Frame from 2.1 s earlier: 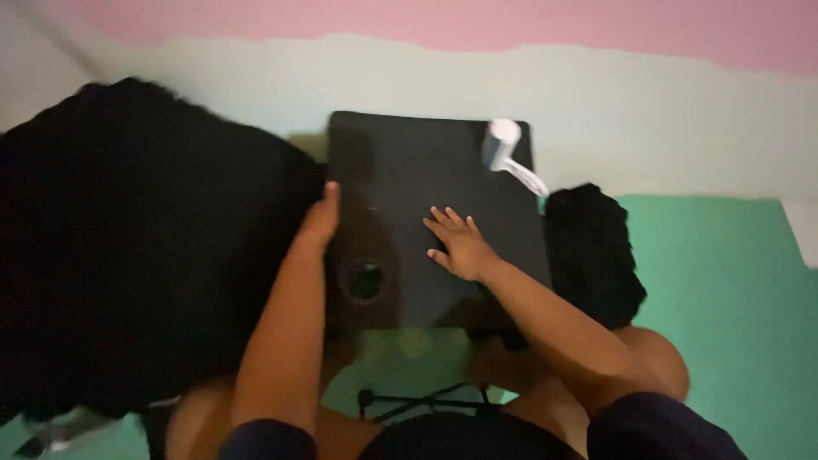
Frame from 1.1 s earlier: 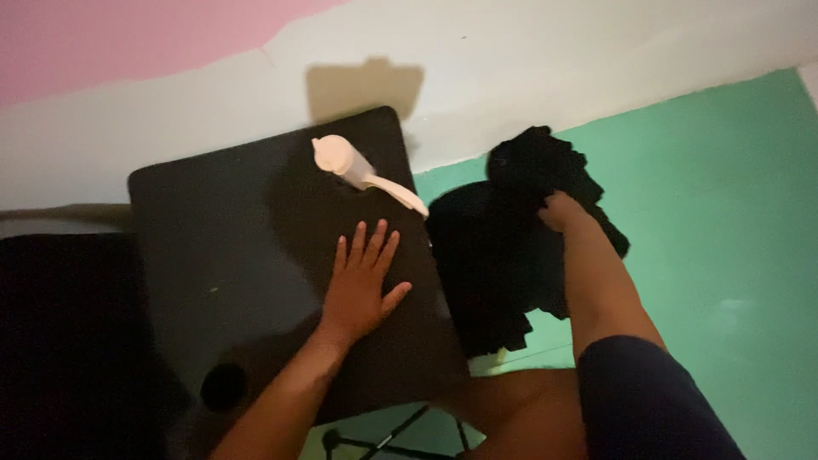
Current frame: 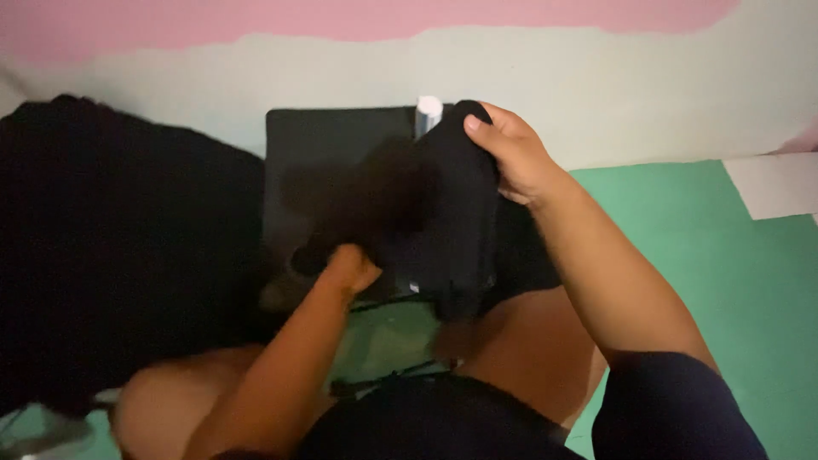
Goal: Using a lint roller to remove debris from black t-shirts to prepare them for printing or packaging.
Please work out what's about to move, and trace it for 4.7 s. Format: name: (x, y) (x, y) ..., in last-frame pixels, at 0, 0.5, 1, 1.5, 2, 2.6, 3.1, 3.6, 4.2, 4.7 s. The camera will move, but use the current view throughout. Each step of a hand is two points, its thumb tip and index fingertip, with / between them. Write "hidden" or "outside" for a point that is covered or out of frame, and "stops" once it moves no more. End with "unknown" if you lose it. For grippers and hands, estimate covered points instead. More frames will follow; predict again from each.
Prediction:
white lint roller: (429, 115) (429, 115) (429, 115) (429, 115) (429, 115) (429, 115) (429, 115) (429, 115) (430, 129) (427, 146)
black t-shirt with white size tag: (415, 204) (393, 243) (344, 281) (343, 340) (368, 294) (371, 325) (367, 274) (369, 302) (379, 250) (376, 248)
left hand: (354, 233)/(366, 224) (321, 259)/(324, 243) (329, 242)/(312, 236) (343, 339)/(358, 312) (306, 293)/(300, 276) (295, 312)/(272, 305) (293, 251)/(284, 248) (231, 328)/(219, 334) (284, 195)/(278, 193) (282, 193)/(276, 191)
right hand: (467, 123)/(450, 122) (428, 143)/(425, 128) (365, 257)/(353, 232) (347, 316)/(320, 294) (403, 233)/(387, 215) (441, 270)/(452, 265) (437, 221)/(447, 223) (502, 278)/(516, 268) (449, 156)/(461, 147) (454, 167)/(459, 160)

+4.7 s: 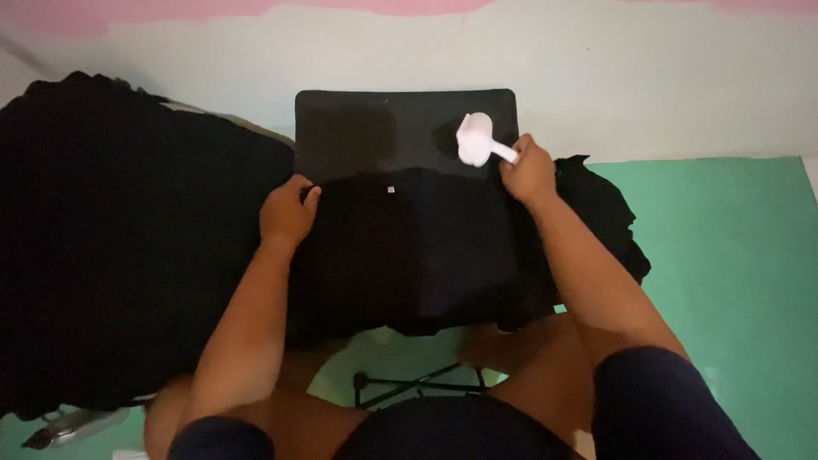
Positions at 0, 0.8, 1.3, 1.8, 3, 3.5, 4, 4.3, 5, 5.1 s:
white lint roller: (481, 142) (507, 222) (748, 215) (811, 187) (538, 97) (542, 107) (547, 95) (551, 100) (438, 159) (438, 159)
black t-shirt with white size tag: (415, 253) (411, 298) (435, 342) (428, 351) (420, 227) (417, 226) (417, 210) (411, 209) (400, 201) (401, 207)
left hand: (316, 190)/(309, 187) (300, 306)/(297, 303) (201, 393)/(169, 405) outside (291, 106)/(287, 108) (283, 98)/(287, 106) (288, 103)/(290, 108) (291, 101)/(292, 98) (379, 288)/(371, 256) (377, 302)/(367, 269)
right hand: (507, 164)/(513, 156) (542, 239)/(535, 228) (687, 267)/(667, 243) (775, 251)/(805, 259) (559, 130)/(561, 122) (560, 106)/(560, 114) (567, 80)/(564, 100) (553, 106)/(562, 110) (505, 198)/(519, 200) (508, 227)/(521, 235)

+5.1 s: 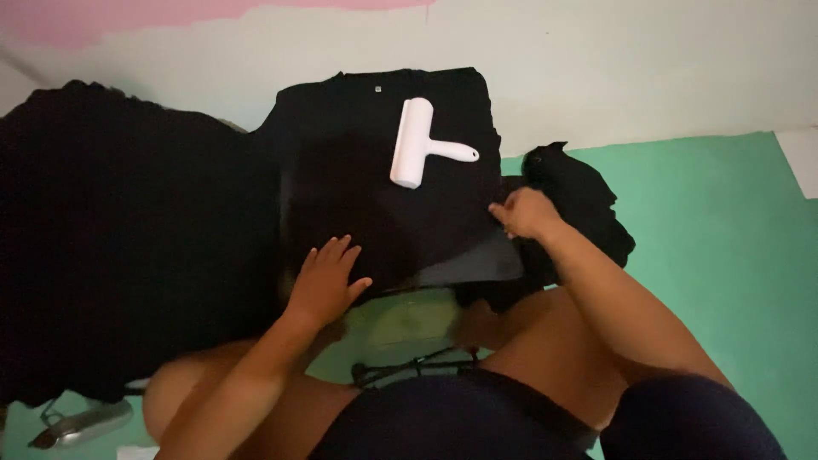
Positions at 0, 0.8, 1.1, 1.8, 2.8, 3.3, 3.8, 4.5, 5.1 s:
white lint roller: (419, 144) (419, 144) (419, 144) (419, 144) (419, 144) (419, 144) (419, 144) (416, 148) (404, 210)
left hand: (367, 278)/(357, 249) (332, 298)/(303, 309) (312, 302)/(305, 308) (301, 312)/(293, 325) (277, 156)/(264, 146) (281, 174)/(278, 174) (275, 164)/(277, 170) (292, 270)/(273, 265) (290, 275)/(275, 280)
right hand: (489, 203)/(503, 211) (461, 231)/(467, 227) (471, 236)/(473, 230) (501, 269)/(510, 269) (444, 172)/(452, 137) (445, 172)/(452, 139) (446, 171)/(451, 140) (445, 166)/(443, 145) (429, 218)/(429, 204)

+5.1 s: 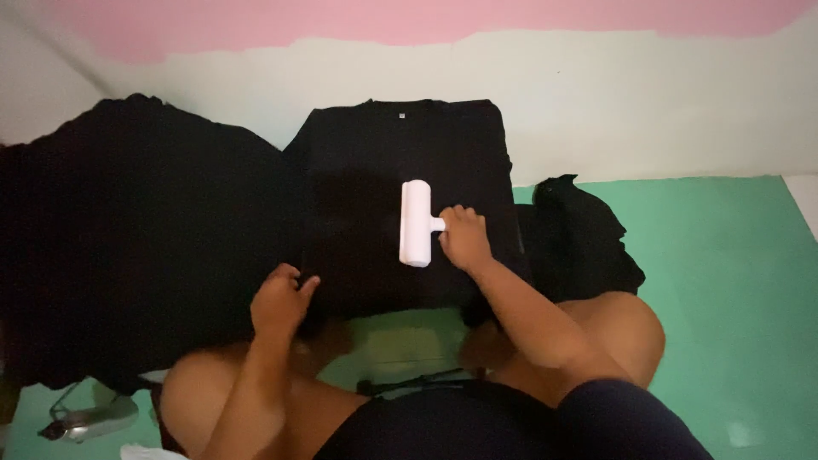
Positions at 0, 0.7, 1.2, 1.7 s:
left hand: (311, 276)/(296, 280) (298, 281)/(289, 288) (289, 295)/(276, 303) (294, 290)/(299, 299)
right hand: (444, 233)/(444, 220) (443, 236)/(442, 213) (448, 241)/(444, 215) (495, 262)/(513, 252)

